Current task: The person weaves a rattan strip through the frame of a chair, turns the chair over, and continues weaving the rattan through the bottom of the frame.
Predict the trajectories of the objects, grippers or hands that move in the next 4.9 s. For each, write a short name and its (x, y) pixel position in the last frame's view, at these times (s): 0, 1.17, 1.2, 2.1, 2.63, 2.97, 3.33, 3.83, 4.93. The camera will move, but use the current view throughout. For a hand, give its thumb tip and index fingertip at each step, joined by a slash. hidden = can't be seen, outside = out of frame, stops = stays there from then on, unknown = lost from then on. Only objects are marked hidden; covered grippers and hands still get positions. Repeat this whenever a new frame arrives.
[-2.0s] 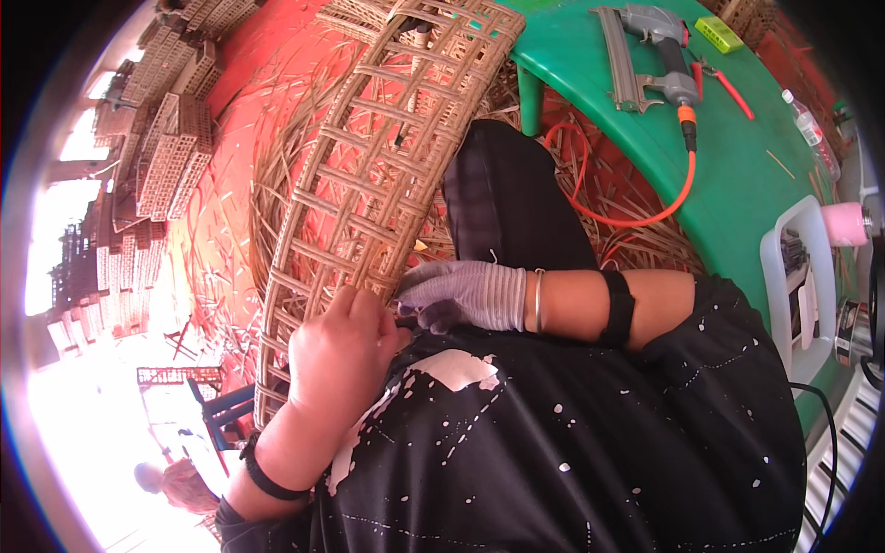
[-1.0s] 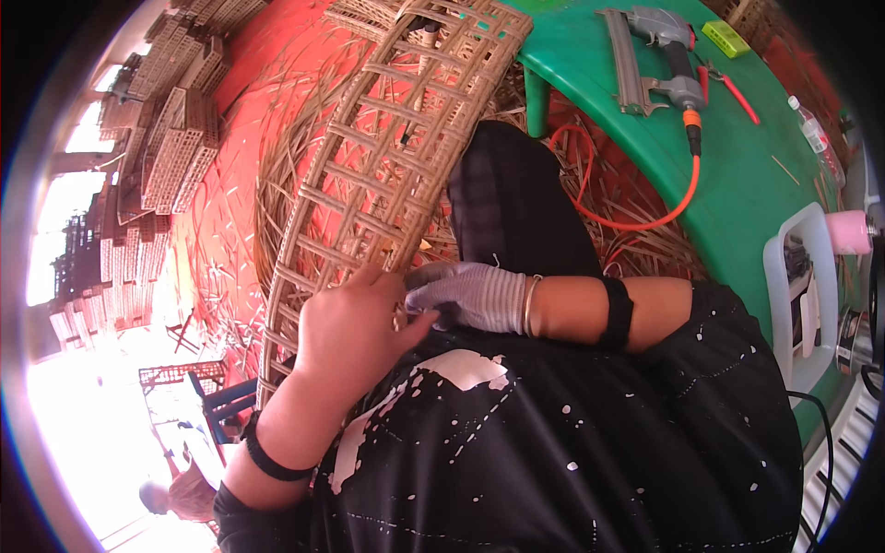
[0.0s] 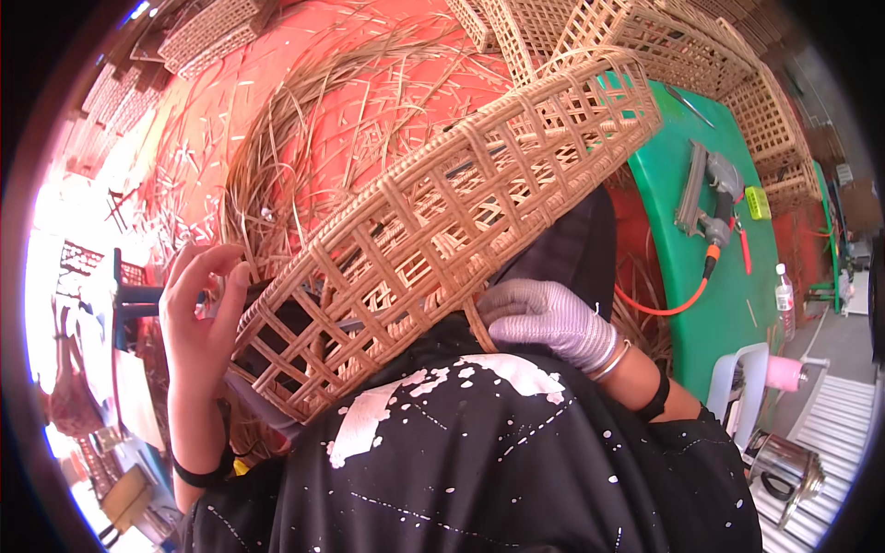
woven rattan chair frame: (442, 228) (349, 150) (342, 147) (312, 147) (296, 148) (297, 147) (297, 146) (299, 149) (356, 251)
rattan strip: (477, 325) (429, 179) (422, 173) (390, 121) (386, 104) (383, 105) (401, 114) (412, 158) (478, 271)
left hand: (238, 273)/(234, 254) (326, 262)/(327, 208) (321, 254)/(321, 200) unknown
right hand: (495, 324)/(476, 307) (444, 192)/(433, 192) (436, 182)/(426, 182) (399, 121)/(399, 110) (389, 104)/(394, 101) (383, 106)/(383, 102) (386, 133)/(392, 130) (396, 175)/(385, 144) (491, 118)/(515, 60)

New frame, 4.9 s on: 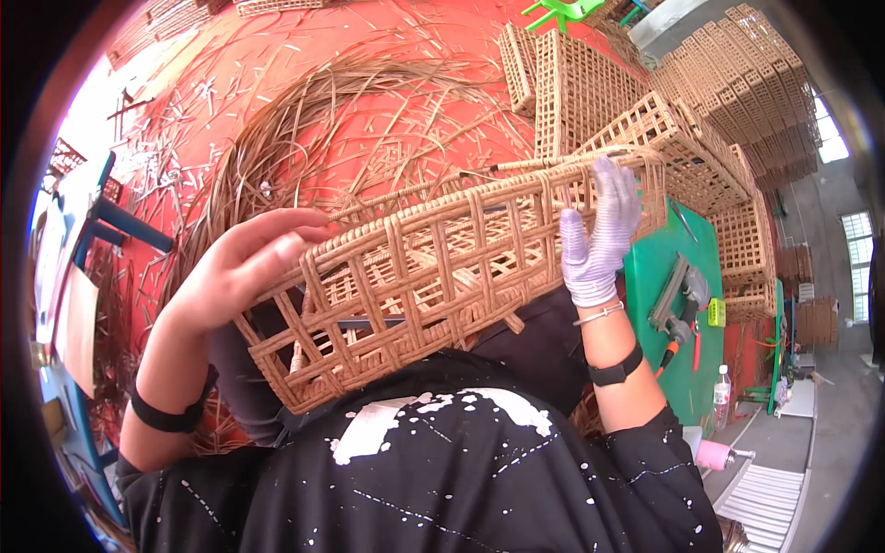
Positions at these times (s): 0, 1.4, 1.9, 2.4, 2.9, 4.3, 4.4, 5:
woven rattan chair frame: (436, 274) (463, 213) (467, 220) (463, 231) (465, 224) (470, 221) (471, 222) (466, 227)
rattan strip: (513, 322) hidden (527, 202) (474, 221) (472, 231) stops
left hand: (299, 240)/(319, 213) (529, 192)/(536, 197) (531, 190)/(529, 196) (467, 225)/(464, 231) (455, 228)/(444, 230) (456, 229)/(445, 234) (454, 227)/(444, 231) (448, 223)/(453, 228)
right hand: (568, 204)/(605, 168) (564, 160)/(530, 168) (571, 156)/(530, 174) (571, 167)/(553, 168) (564, 194)/(562, 177) (583, 175)/(563, 174) stops

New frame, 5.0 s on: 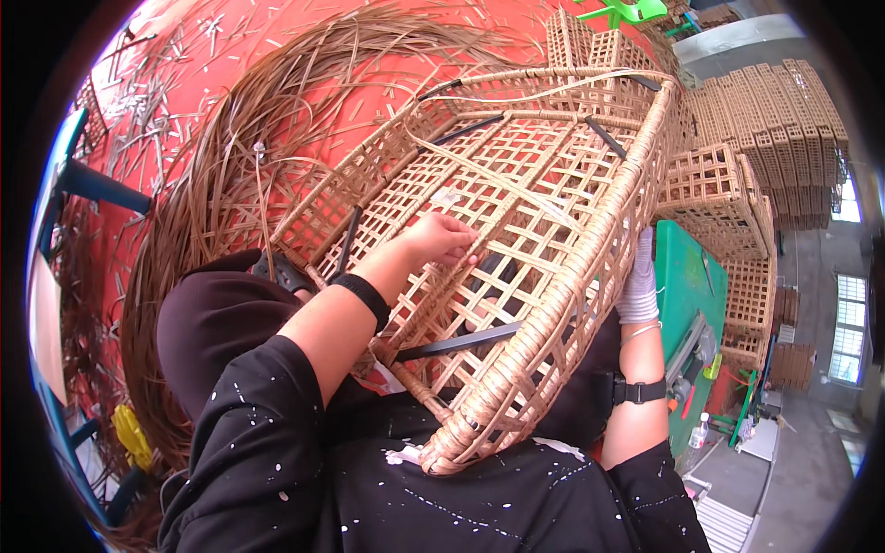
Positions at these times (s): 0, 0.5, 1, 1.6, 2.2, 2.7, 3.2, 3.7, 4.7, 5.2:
woven rattan chair frame: (498, 249) (496, 244) (495, 251) (493, 249) (493, 251) (491, 249) (484, 244) (496, 189) (490, 140) (527, 148)
rattan strip: (505, 252) (470, 239) (498, 233) (490, 234) (487, 235) (461, 235) (450, 235) (452, 239) (402, 225) (417, 214)
left hand: (475, 235)/(477, 239) (373, 190)/(372, 192) (416, 214)/(414, 218) (416, 211)/(405, 209) (417, 203)/(415, 205) (372, 191)/(364, 190) (337, 197)/(323, 198) (388, 236)/(380, 238) (335, 248)/(334, 244) (377, 199)/(377, 186)
right hand: (649, 227)/(618, 211) (650, 235)/(621, 223) (652, 239)/(621, 231) (650, 239)/(622, 228) (651, 239)/(621, 231) (648, 237)/(622, 229) (636, 234)/(610, 227) (647, 121)/(649, 108) (614, 298)/(635, 250) (607, 329)/(627, 285)

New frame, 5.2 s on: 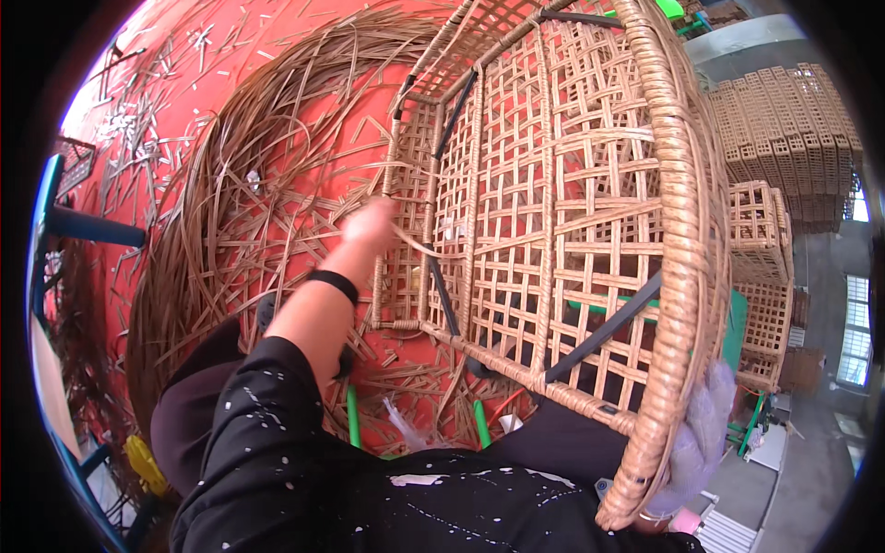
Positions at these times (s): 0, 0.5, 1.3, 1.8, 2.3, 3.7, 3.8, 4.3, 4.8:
woven rattan chair frame: (560, 221) (551, 225) (562, 244) (558, 240) (555, 248) (556, 244) (549, 242) (554, 241) (535, 242)
rattan strip: (422, 249) (483, 245) (452, 231) (492, 227) (442, 236) (438, 241) (428, 239) (428, 238) (441, 247)
left hand: (378, 235)/(378, 218) (448, 258)/(440, 254) (285, 231)/(284, 230) (453, 233)/(446, 229) (265, 226)/(265, 227) (278, 213)/(274, 202) (276, 207)/(275, 205) (294, 219)/(285, 218) (334, 242)/(338, 229)
right hand: (634, 444)/(662, 408) (661, 431)/(709, 386) (651, 446)/(710, 416) (647, 450)/(691, 426) (652, 460)/(681, 441) (660, 442)/(713, 415) (661, 441)/(712, 413) (729, 402)/(751, 384) (658, 438)/(686, 384)

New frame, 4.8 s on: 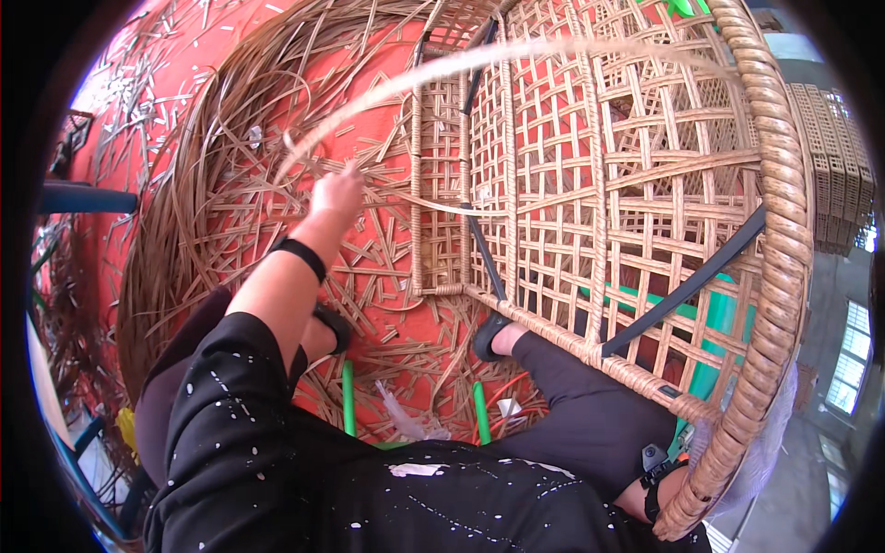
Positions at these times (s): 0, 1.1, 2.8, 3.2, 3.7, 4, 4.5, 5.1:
woven rattan chair frame: (602, 214) (613, 215) (619, 198) (620, 206) (623, 207) (621, 210) (621, 212) (765, 205)
rattan strip: (463, 210) (547, 212) (556, 188) (556, 207) (551, 180) (565, 174) (565, 175) hidden
left hand: (347, 197)/(352, 183) (505, 232)/(495, 221) (501, 164)/(498, 137) (501, 216)/(491, 217) (399, 188)/(388, 148) (506, 172)/(503, 170) (494, 187)/(478, 193) (427, 40)/(448, 41)
right hand: (704, 435)/(745, 384) (704, 461)/(752, 424) (694, 455)/(729, 430) (693, 443)/(725, 421) (691, 437)/(719, 416) (690, 436)/(717, 417) (690, 435)/(713, 420) (691, 439)/(719, 427)

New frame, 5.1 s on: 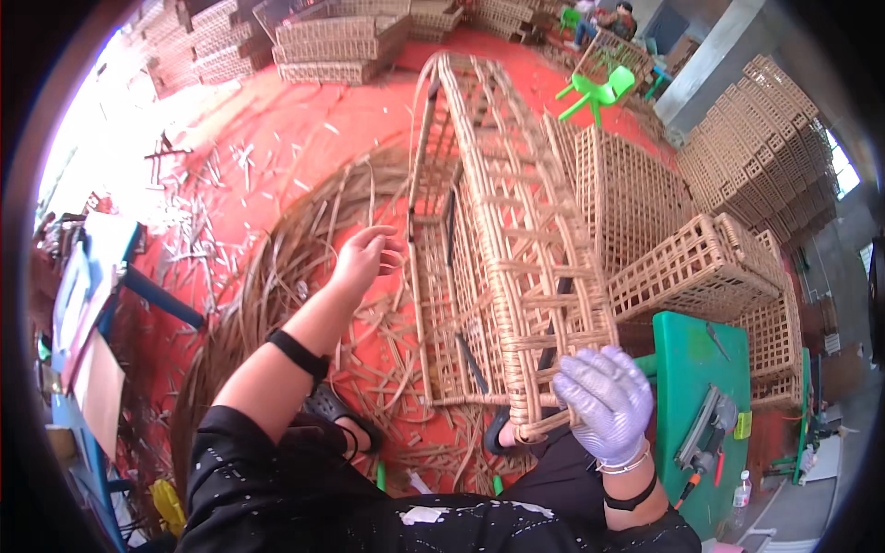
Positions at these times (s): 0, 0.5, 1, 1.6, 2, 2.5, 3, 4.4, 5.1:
woven rattan chair frame: (505, 249) (543, 370) (543, 404) (503, 354) (418, 343) (502, 399) (489, 365) (435, 315) (335, 442)
left hand: (383, 235)/(395, 232) (295, 219)/(309, 210) (547, 429)/(548, 399) (528, 372)/(483, 341) (410, 312)/(407, 336) (427, 328)/(402, 356) (435, 315)/(409, 347) (238, 240)/(230, 238) (215, 363)/(195, 320)
right hand: (562, 404)/(563, 381) (572, 544)/(571, 543) (583, 542)/(577, 542) outside/(657, 459) outside outside (558, 477)/(552, 441) (605, 378)/(594, 358) (482, 492)/(509, 448)

